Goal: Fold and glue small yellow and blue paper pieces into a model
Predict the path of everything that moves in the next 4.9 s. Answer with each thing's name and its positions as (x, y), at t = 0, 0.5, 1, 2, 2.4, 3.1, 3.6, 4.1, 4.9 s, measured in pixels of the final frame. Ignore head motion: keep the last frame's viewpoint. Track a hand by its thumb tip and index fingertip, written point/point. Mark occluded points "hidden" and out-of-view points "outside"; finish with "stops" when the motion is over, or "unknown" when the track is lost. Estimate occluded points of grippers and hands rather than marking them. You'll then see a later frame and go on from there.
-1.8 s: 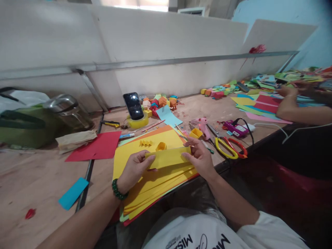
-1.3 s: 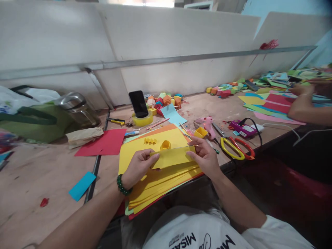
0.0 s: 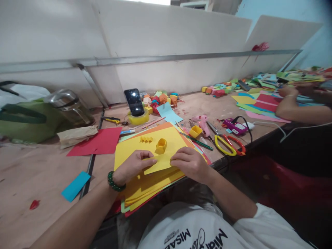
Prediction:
yellow and blue paper strip: (163, 162) (168, 168) (166, 168) (166, 166) (166, 167) (166, 167) (169, 165) (165, 168) (158, 172)
left hand: (159, 160)/(153, 165) (164, 172)/(164, 173) (157, 169)/(157, 177) (154, 167)/(152, 176) (153, 168)/(152, 172) (152, 168)/(156, 167) (148, 175)/(166, 166) (152, 175)/(159, 174) (148, 181)/(156, 174)
right hand: (175, 161)/(168, 167) (171, 163)/(169, 167) (175, 164)/(173, 166) (177, 158)/(176, 159) (178, 159)/(176, 156) (179, 158)/(175, 154) (182, 157)/(172, 156) (184, 165)/(178, 167) (165, 177)/(166, 176)

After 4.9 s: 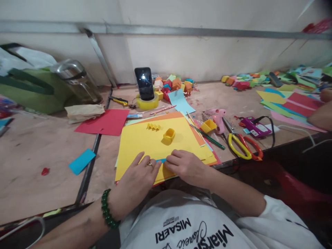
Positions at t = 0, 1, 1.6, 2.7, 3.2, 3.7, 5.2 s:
yellow and blue paper strip: (161, 162) (171, 158) (171, 164) (165, 163) (166, 160) (170, 160) (173, 159)
left hand: (151, 170)/(159, 163) (153, 161)/(154, 165) (161, 168)/(173, 165) (153, 168)/(162, 164) (162, 165)/(162, 166) (160, 167)/(160, 172) (157, 164)/(163, 161)
right hand: (168, 168)/(169, 167) (180, 164)/(176, 156) (181, 175)/(175, 172) (173, 159)/(172, 162) (174, 158)/(171, 160) (182, 160)/(177, 161) (187, 151)/(189, 154)

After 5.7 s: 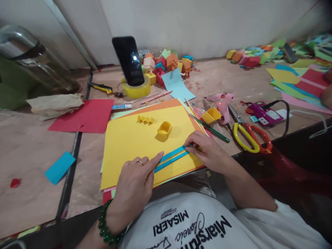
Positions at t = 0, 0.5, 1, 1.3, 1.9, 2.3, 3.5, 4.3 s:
left hand: (151, 166)/(164, 154) (150, 168)/(166, 161) (149, 170)/(166, 163) (150, 174)/(165, 164) (160, 181)/(165, 168) (167, 181)/(169, 164) (159, 167)/(158, 175) (154, 158)/(157, 159)
right hand: (188, 146)/(187, 149) (189, 144)/(190, 149) (188, 146)/(189, 149) (188, 146)/(189, 148) (188, 147)/(182, 150) (180, 168)/(171, 165) (193, 160)/(185, 160) (178, 147)/(179, 144)

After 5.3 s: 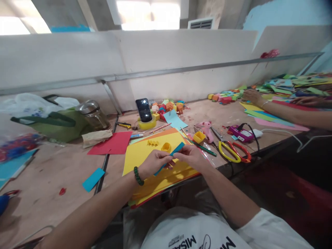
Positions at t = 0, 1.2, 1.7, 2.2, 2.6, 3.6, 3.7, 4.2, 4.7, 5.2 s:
yellow and blue paper strip: (171, 156) (168, 168) (167, 164) (171, 162) (167, 166) (161, 173) (162, 173) (163, 174) (166, 156) (168, 155)
left hand: (177, 158)/(175, 164) (174, 166)/(175, 174) (174, 162)/(174, 170) (171, 164)/(176, 171) (173, 164)/(175, 172) (173, 159)/(173, 167) (173, 159)/(174, 166) (172, 159)/(175, 170) (169, 155)/(173, 162) (171, 156)/(176, 164)
right hand: (174, 152)/(177, 155) (168, 155)/(174, 159) (167, 152)/(172, 157) (167, 151)/(173, 156) (174, 141)/(179, 145) (165, 148)/(169, 155) (165, 148)/(169, 155) (168, 145)/(170, 152) (165, 152)/(171, 155) (165, 154)/(169, 153)

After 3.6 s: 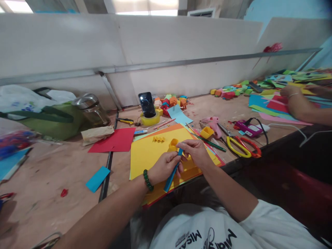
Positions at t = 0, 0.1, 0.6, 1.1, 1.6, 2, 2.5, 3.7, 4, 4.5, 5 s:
yellow and blue paper strip: (174, 171) (174, 171) (176, 172) (178, 153) (179, 151) (177, 154) (173, 161) (181, 153) (178, 157) stops
left hand: (187, 155)/(185, 164) (187, 155)/(186, 162) (187, 155)/(187, 166) (183, 152)/(185, 159) (184, 152)/(187, 160) (182, 151)/(185, 162) (177, 149)/(182, 163) (184, 159)/(188, 163) (182, 162)/(185, 164) (176, 151)/(179, 161) (182, 155)/(180, 162)
right hand: (177, 144)/(179, 151) (176, 144)/(180, 151) (179, 141)/(181, 148) (177, 148)/(181, 151) (176, 150)/(179, 149) (177, 148)/(177, 149) (182, 151)/(171, 151) (185, 146)/(182, 143) (185, 148)/(177, 147) (185, 149)/(175, 148) (185, 148)/(177, 145)

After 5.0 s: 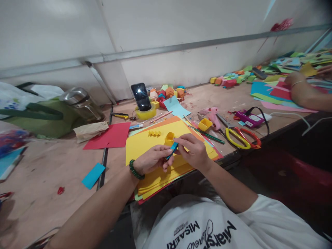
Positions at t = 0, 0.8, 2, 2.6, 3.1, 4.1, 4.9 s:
yellow and blue paper strip: (173, 149) (177, 144) (177, 146) (177, 149) (179, 153) (168, 138) (164, 140)
thin green craft knife: (211, 137) (211, 137) (211, 137) (211, 137) (211, 137) (206, 134) (189, 144)
left hand: (176, 150)/(176, 157) (180, 150)/(183, 153) (179, 151)/(179, 148) (177, 153)/(178, 154) (179, 154)/(183, 160) (174, 141)/(166, 151) (174, 144)/(169, 147)
right hand: (180, 143)/(172, 140) (178, 138)/(184, 132) (186, 144)/(189, 146) (182, 148)/(184, 152) (178, 155)/(180, 154) (210, 137)/(208, 136) (201, 151)/(193, 146)

